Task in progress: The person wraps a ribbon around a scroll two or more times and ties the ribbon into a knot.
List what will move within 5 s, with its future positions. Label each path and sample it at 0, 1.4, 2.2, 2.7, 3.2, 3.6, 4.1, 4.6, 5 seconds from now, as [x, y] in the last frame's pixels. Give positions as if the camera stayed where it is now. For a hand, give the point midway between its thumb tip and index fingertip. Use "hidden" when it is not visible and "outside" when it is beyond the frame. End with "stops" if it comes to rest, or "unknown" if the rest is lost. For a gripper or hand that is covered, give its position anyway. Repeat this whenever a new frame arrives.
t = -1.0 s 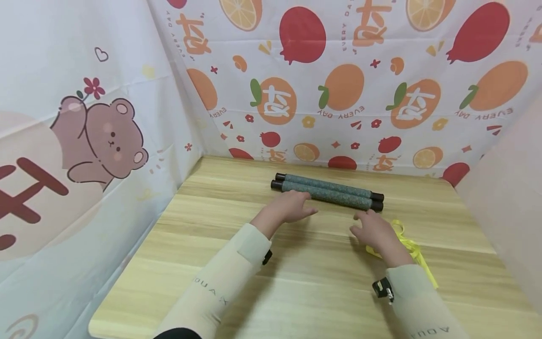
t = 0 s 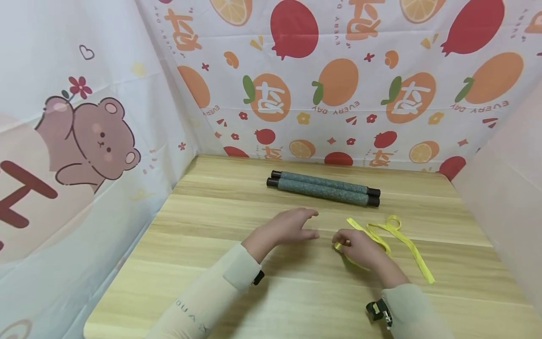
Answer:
yellow ribbon: [385, 241] [322, 242] [315, 237] [312, 230] [313, 215] [314, 212] [319, 226] [323, 234] [323, 232]
left hand: [306, 225] [296, 240] [226, 218] [202, 204] [188, 188] [175, 183] [179, 201] [190, 209] [188, 204]
right hand: [321, 246] [309, 242] [351, 244] [378, 243] [404, 240] [425, 238] [442, 241] [452, 245] [462, 248]

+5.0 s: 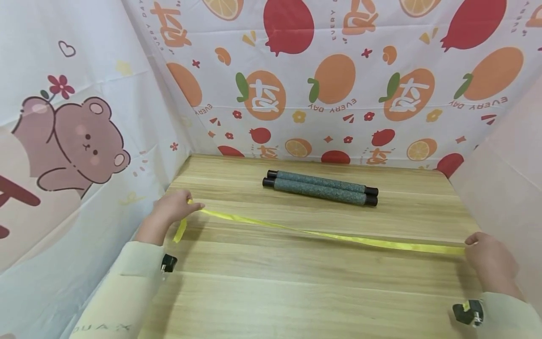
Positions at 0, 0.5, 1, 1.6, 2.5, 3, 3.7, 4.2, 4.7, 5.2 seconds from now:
yellow ribbon: [320, 234] [318, 239] [315, 239] [314, 239] [301, 238] stops
left hand: [180, 207] [180, 215] [190, 218] [209, 231] stops
right hand: [461, 248] [449, 246] [410, 241] [392, 250] [391, 251] [362, 219] [331, 197] [334, 197] [333, 201] [329, 204]

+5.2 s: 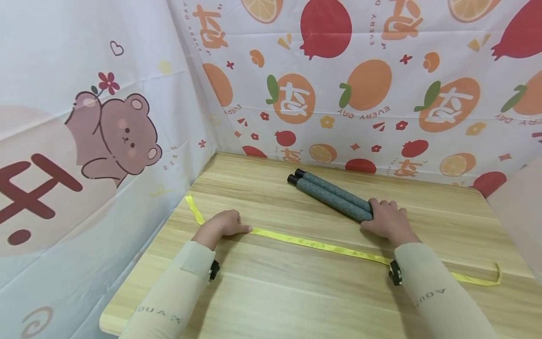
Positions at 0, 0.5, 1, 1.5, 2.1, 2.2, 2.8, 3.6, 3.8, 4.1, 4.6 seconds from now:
green rolled scroll with dark end caps: [344, 202] [342, 203] [332, 202] [300, 201] [292, 212] [296, 214] [307, 226] [317, 237] [317, 238] [317, 240] [321, 244]
left hand: [230, 230] [229, 229] [257, 216] [274, 182] [275, 183] [279, 186] [296, 194] [310, 204] [310, 204] [311, 207] [314, 216]
right hand: [353, 213] [351, 217] [341, 221] [313, 230] [292, 239] [289, 239] [288, 240] [292, 245] [292, 244] [294, 244] [299, 242]

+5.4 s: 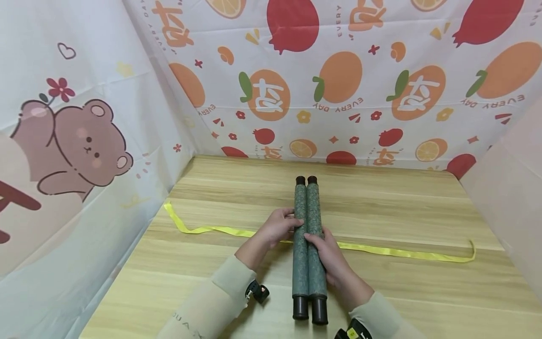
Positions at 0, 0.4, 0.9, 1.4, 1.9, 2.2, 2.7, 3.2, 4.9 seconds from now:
left hand: [289, 217] [290, 218] [292, 219] [294, 220] [295, 225] [294, 229] [292, 232] [293, 229] [273, 238]
right hand: [295, 228] [300, 228] [305, 230] [306, 231] [306, 233] [306, 233] [305, 236] [305, 236] [325, 247]

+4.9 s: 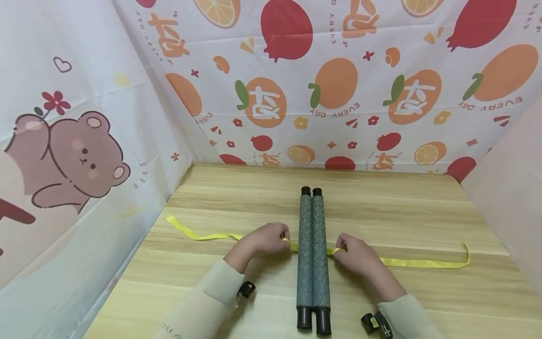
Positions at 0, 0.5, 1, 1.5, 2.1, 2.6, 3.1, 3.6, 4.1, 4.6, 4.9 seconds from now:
yellow ribbon: [330, 251] [332, 249] [333, 247] [333, 248] [334, 249] [333, 248] [333, 240] [323, 245] [315, 238] [314, 215] [311, 216]
left hand: [272, 245] [269, 218] [257, 207] [255, 198] [266, 193] [278, 192] [307, 205] [322, 218] [321, 217] [306, 198] [301, 192]
right hand: [325, 254] [329, 241] [339, 236] [353, 231] [356, 214] [360, 205] [332, 203] [317, 201] [315, 198] [320, 207] [309, 231]

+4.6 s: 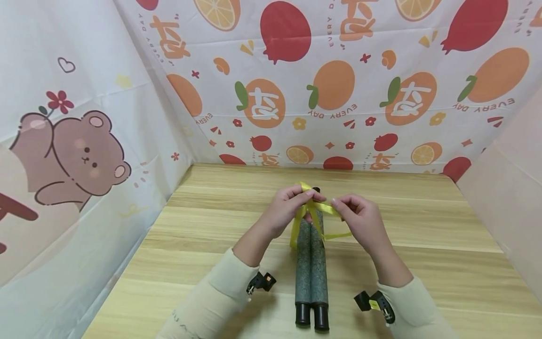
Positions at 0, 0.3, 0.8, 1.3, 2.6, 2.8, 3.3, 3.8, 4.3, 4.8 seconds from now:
yellow ribbon: [313, 211] [310, 212] [310, 214] [308, 231] [313, 204] [312, 209] [311, 224] [310, 237] [310, 239] [311, 242]
left hand: [305, 196] [299, 191] [308, 199] [310, 205] [281, 189] [269, 187] [252, 190] [251, 201] [259, 210] [256, 210]
right hand: [318, 205] [307, 228] [301, 228] [306, 206] [350, 188] [353, 189] [352, 206] [359, 215] [367, 219] [373, 220]

